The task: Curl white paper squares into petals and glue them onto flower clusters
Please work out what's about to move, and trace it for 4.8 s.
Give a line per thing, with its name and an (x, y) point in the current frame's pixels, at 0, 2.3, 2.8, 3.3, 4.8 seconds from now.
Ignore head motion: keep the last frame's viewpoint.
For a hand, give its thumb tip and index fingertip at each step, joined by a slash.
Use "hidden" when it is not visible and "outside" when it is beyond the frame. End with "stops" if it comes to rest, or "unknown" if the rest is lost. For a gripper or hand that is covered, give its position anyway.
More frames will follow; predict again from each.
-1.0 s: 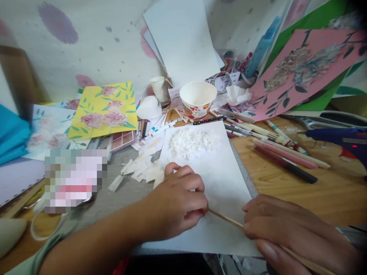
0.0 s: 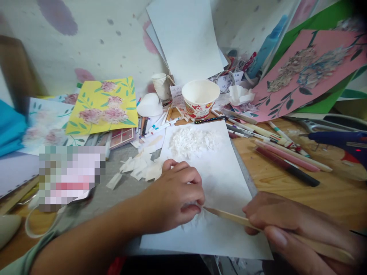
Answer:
small white paper square: hidden (154, 169) hidden hidden (191, 191)
left hand: (198, 204)/(199, 208) (163, 175)/(162, 179) (209, 213)/(202, 213) (208, 218)/(199, 214) (184, 187)/(190, 189)

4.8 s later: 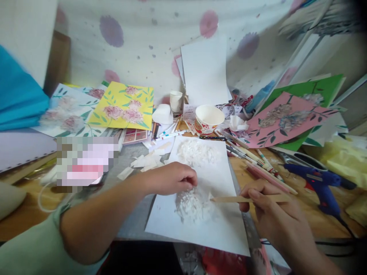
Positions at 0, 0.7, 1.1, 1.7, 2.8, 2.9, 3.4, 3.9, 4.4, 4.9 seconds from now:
flat wooden stick: (249, 199) (250, 196) (244, 208) (236, 221) (241, 205) (241, 205) (242, 207) (238, 213) (239, 208) (260, 199)
small white paper square: (195, 191) (206, 202) (200, 207) hidden (202, 206) (202, 207) hidden hidden hidden hidden
left hand: (189, 186)/(194, 189) (196, 211)/(199, 211) (195, 212)/(198, 207) (192, 211)/(199, 207) (192, 214)/(200, 215) (191, 214)/(200, 215) (190, 214)/(199, 215) (188, 215)/(199, 215) (189, 217)/(199, 214) (199, 195)/(202, 195)
right hand: (250, 188)/(243, 197) (252, 185)/(248, 196) (236, 202)/(232, 213) (231, 210)/(229, 231) (233, 197)/(231, 215) (232, 197)/(231, 214) (233, 202)/(229, 215) (227, 217)/(218, 211) (231, 210)/(223, 213) (254, 193)/(244, 201)

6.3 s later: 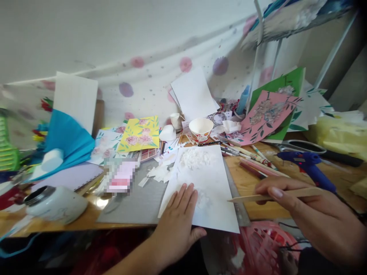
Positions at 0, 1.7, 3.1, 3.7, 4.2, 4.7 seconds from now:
flat wooden stick: (275, 196) (264, 193) (225, 183) (226, 181) (221, 183) (220, 186)
small white paper square: hidden (162, 163) (198, 191) (193, 188) stops
left hand: (201, 229)/(197, 193) (161, 169)/(168, 167) (194, 188)/(199, 192) (190, 190)/(193, 189) (189, 184)/(192, 186) (189, 186)/(193, 186)
right hand: (265, 190)/(257, 197) (257, 185)/(251, 194) (221, 183)/(219, 190) (220, 180)/(218, 186) (219, 181)/(218, 182) (217, 184)/(217, 187)

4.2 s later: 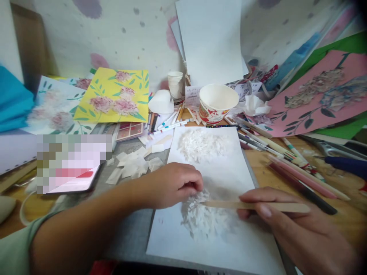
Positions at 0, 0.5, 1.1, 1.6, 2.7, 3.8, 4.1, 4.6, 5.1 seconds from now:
flat wooden stick: (256, 205) (251, 209) (251, 225) (256, 204) (306, 202) (278, 199) (261, 190) stops
left hand: (194, 192)/(199, 197) (194, 197)/(200, 197) (205, 210)/(202, 200) (200, 187)/(190, 191) outside/(239, 208) (220, 254)/(238, 231) (214, 242)/(230, 208) (211, 211)/(212, 216) (204, 204)/(199, 213)
right hand: (255, 203)/(245, 198) (251, 208)/(243, 206) (256, 221)/(250, 222) (263, 199)/(256, 202) (352, 210)/(324, 206) (308, 222)/(264, 201) (285, 211)/(258, 196) (248, 198)/(231, 195) (345, 187)/(325, 190)

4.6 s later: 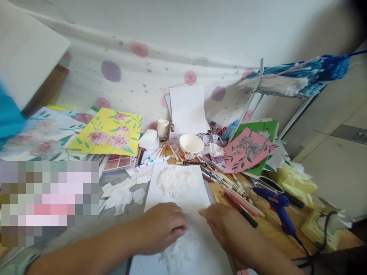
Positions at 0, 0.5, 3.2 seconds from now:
blue hot glue gun: (277, 205) (272, 197) (228, 235)
left hand: (185, 231)/(186, 238) (180, 226)/(176, 236) (173, 243)/(175, 248)
right hand: (211, 220)/(201, 220) (259, 207)/(254, 211) (220, 236)/(219, 239)

